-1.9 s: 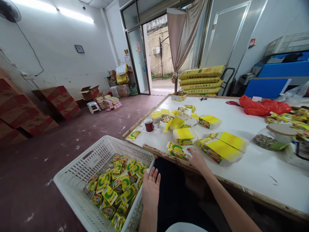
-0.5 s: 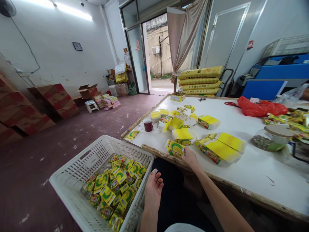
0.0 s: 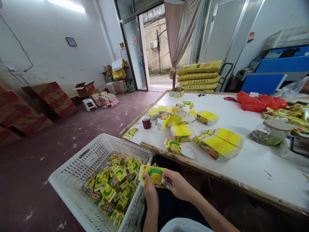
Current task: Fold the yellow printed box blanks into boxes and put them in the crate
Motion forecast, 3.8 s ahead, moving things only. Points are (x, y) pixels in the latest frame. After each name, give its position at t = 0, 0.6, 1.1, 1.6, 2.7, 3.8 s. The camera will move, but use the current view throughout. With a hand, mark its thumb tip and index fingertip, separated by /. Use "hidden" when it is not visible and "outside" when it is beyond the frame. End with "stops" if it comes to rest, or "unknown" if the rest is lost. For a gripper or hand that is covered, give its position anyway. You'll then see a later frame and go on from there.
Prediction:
yellow printed box blank: (154, 177) (153, 179) (149, 180) (151, 179) (174, 182) (170, 182)
left hand: (147, 171)/(153, 167) (146, 173)/(154, 168) (142, 175)/(151, 173) (133, 180)/(150, 172) (181, 191)/(170, 171) (173, 188)/(168, 171)
right hand: (170, 186)/(165, 184) (167, 192)/(165, 186) (160, 197)/(162, 190) (163, 192)/(158, 183) (170, 173)/(165, 166) (178, 179)/(168, 172)

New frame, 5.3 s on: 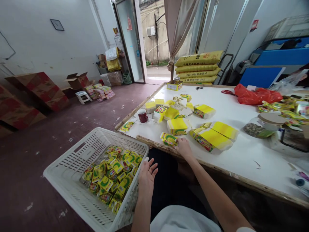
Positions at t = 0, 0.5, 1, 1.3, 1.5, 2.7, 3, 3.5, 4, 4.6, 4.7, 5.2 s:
yellow printed box blank: (169, 139) (170, 140) (168, 137) (152, 168) (155, 170) (157, 170) (162, 169) (169, 172) (165, 172) (166, 171) (161, 164) hidden
left hand: (148, 161)/(148, 158) (153, 161)/(154, 159) (153, 161)/(156, 159) (146, 165)/(151, 159) (152, 167)/(154, 161) (149, 164)/(151, 164) (158, 170)/(147, 156) (174, 181)/(166, 162) (169, 177)/(162, 160) (170, 179)/(165, 166) (162, 169)/(156, 161) (146, 162)/(149, 160)
right hand: (175, 146)/(176, 141) (174, 145)/(176, 141) (176, 145)/(175, 142) (164, 175)/(164, 172) (165, 174)/(167, 170) (162, 169)/(160, 170) (171, 164)/(164, 168) (163, 165)/(160, 158) (167, 173)/(157, 161) (172, 176)/(166, 169) (169, 169)/(166, 153) (188, 149)/(188, 152)

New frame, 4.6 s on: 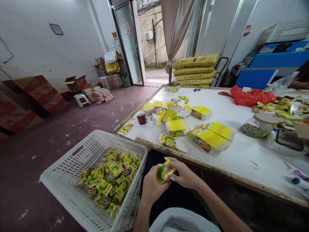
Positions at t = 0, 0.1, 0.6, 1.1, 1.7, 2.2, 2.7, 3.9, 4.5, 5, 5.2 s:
yellow printed box blank: (165, 173) (160, 166) hidden hidden hidden hidden hidden hidden hidden hidden hidden
yellow printed box blank: (169, 141) (169, 141) (169, 141) (169, 141) (169, 140) (145, 169) (145, 173) (167, 173) (163, 169) (164, 172) (158, 167)
left hand: (169, 180)/(164, 168) (161, 171)/(155, 163) (145, 164)/(148, 162) (147, 163)/(148, 161) (151, 162)/(152, 161) (142, 166)/(146, 159) (138, 168)/(145, 165) (174, 179)/(168, 165) (164, 178)/(161, 165) (169, 182)/(163, 168) (160, 173)/(151, 161)
right hand: (170, 177)/(165, 171) (168, 171)/(165, 155) (186, 150)/(186, 153) (174, 147)/(176, 144) (174, 144)/(175, 140) (157, 180)/(159, 174) (153, 182)/(156, 174) (167, 164)/(168, 152) (168, 170)/(161, 157) (171, 178)/(164, 171) (166, 172)/(164, 156)

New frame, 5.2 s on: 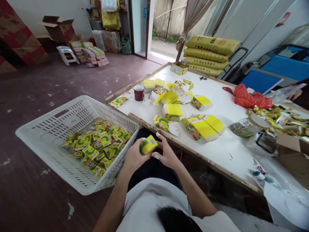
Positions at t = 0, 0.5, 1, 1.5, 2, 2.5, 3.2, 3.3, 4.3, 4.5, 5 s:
yellow printed box blank: (162, 123) (162, 122) (143, 135) (134, 146) (151, 147) (156, 151) (152, 149) (152, 147) hidden hidden hidden
left hand: (148, 150)/(142, 138) (145, 143)/(136, 134) (142, 143)/(143, 135) (133, 142)/(137, 143) (150, 153)/(141, 134) (159, 159)/(155, 142) (152, 155)/(151, 143) (152, 154)/(150, 143) (141, 141)/(129, 133) (145, 143)/(136, 135) (148, 145)/(142, 137)
right hand: (154, 150)/(156, 136) (164, 128)/(167, 126) (152, 142)/(156, 137) (142, 155)/(142, 150) (161, 145)/(154, 149) (154, 145)/(153, 136) (156, 150)/(149, 139) (157, 148)/(151, 138) (166, 129)/(167, 126) stops

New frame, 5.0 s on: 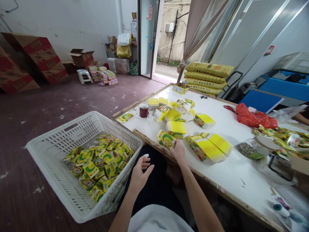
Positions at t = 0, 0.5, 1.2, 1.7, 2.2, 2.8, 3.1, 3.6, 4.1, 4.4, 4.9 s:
yellow printed box blank: (167, 140) (135, 170) (154, 167) (162, 173) (156, 172) (157, 170) hidden hidden hidden hidden hidden
yellow printed box blank: hidden (166, 141) (166, 141) (166, 141) (166, 141) (166, 141) (166, 141) (166, 140) (147, 163) (137, 170) (152, 160)
left hand: (152, 165)/(147, 156) (125, 161)/(138, 162) (146, 166)/(138, 150) (164, 182)/(161, 162) (156, 176)/(154, 160) (158, 180)/(156, 165) (123, 155)/(130, 154) (144, 157)/(143, 156) (142, 161)/(148, 156) (128, 162)/(140, 166) (147, 161)/(140, 153)
right hand: (172, 147)/(173, 143) (143, 186)/(146, 173) (167, 165)/(161, 168) (159, 165)/(158, 156) (159, 173)/(151, 160) (161, 174)/(157, 163) (170, 158)/(169, 154) (170, 146)/(172, 144) (159, 169)/(160, 163) (140, 188)/(146, 177) (165, 162)/(163, 162)

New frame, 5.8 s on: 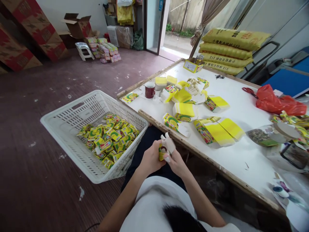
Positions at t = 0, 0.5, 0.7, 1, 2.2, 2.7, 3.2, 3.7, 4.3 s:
yellow printed box blank: (172, 122) (172, 122) (172, 122) (172, 122) (142, 145) (157, 144) (165, 148) (159, 148) (160, 148)
left hand: (165, 158)/(166, 144) (164, 156)/(160, 143) (166, 157)/(162, 144) (140, 133)/(118, 130) (135, 139)/(146, 139) (150, 139)/(151, 139) (166, 157)/(164, 141) (160, 155)/(160, 140) (161, 156)/(159, 142)
right hand: (162, 152)/(160, 138) (167, 152)/(160, 148) (166, 156)/(162, 148) (173, 130)/(174, 127) (150, 158)/(153, 150) (164, 145)/(163, 146) (170, 145)/(180, 130) (158, 148)/(157, 134) (168, 152)/(162, 149)

